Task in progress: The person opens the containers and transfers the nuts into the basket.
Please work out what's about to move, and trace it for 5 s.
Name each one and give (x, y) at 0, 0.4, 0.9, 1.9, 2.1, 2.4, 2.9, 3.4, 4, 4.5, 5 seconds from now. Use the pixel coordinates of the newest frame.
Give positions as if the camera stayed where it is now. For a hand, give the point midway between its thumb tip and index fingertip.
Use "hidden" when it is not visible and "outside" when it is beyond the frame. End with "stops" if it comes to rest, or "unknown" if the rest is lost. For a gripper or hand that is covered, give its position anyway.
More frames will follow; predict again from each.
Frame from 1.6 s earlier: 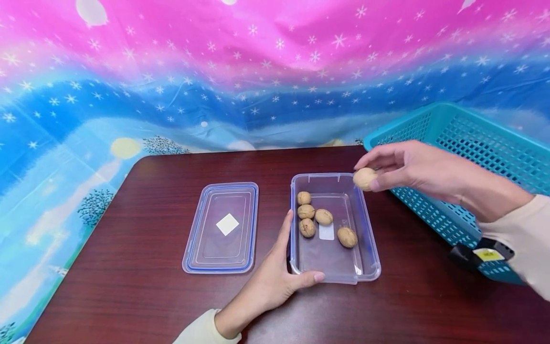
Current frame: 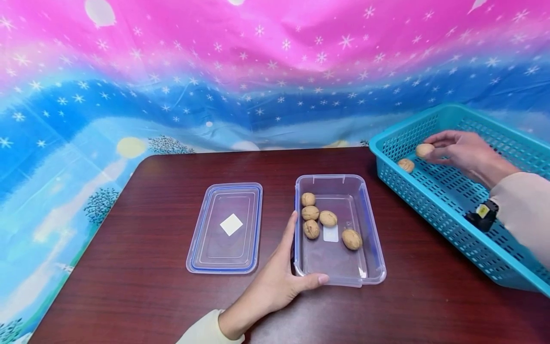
right hand: (428, 147) (428, 153) (427, 155) (428, 151) (431, 145) (425, 134) (423, 133) (407, 167) (367, 203) (337, 208) (323, 212)

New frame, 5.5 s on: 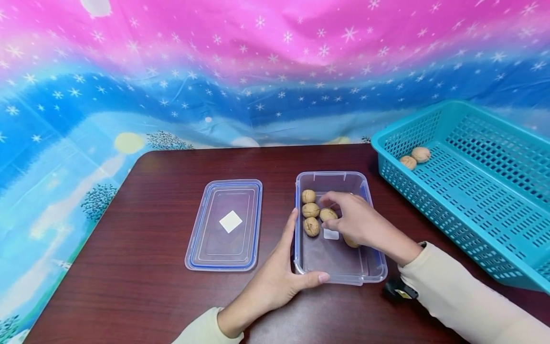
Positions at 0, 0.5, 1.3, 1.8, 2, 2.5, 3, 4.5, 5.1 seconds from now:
light brown walnut: (328, 216) (328, 215) (328, 215) (327, 214) (326, 213) (330, 208) (354, 184) (448, 150) (441, 157)
right hand: (323, 214) (324, 218) (324, 216) (325, 215) (325, 215) (328, 208) (352, 184) (453, 145) (450, 153)

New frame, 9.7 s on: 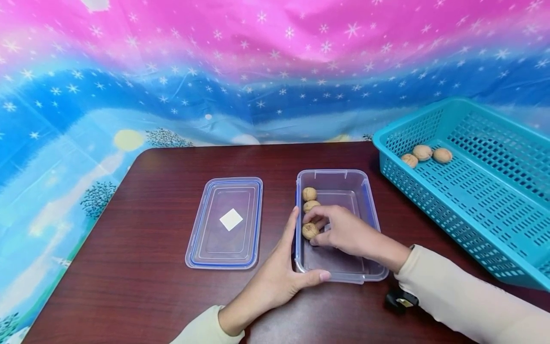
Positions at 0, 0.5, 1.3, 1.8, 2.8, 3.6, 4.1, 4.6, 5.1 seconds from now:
walnut with dark marks: (310, 230) (311, 227) (362, 182) (419, 149) (431, 169) stops
right hand: (309, 235) (309, 231) (361, 182) (421, 151) (430, 167) (440, 159) (441, 148) (392, 188) (348, 215)

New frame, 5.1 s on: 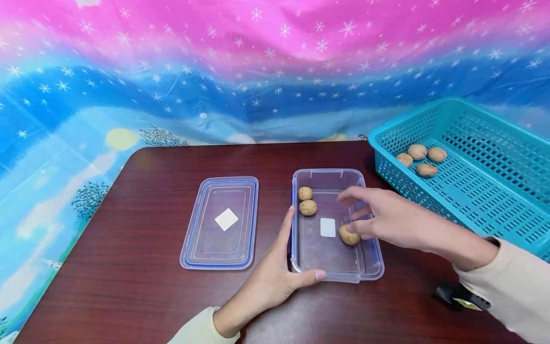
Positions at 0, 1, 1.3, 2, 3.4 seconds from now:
large oval walnut: (349, 234) (340, 227) (333, 230) (324, 230) (372, 180)
right hand: (344, 215) (331, 222) (328, 227) (320, 232) (364, 179)

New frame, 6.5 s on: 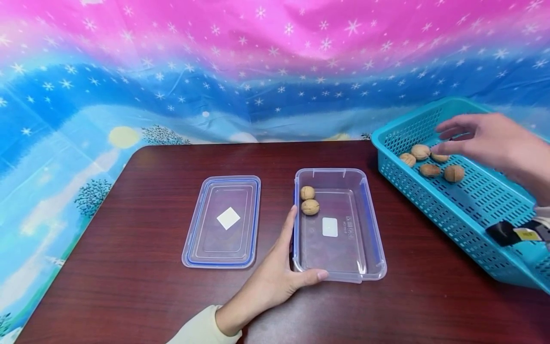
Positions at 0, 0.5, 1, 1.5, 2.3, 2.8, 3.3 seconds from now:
right hand: (440, 135) (389, 162) (356, 182) (329, 196) (313, 214) (308, 217) (308, 217)

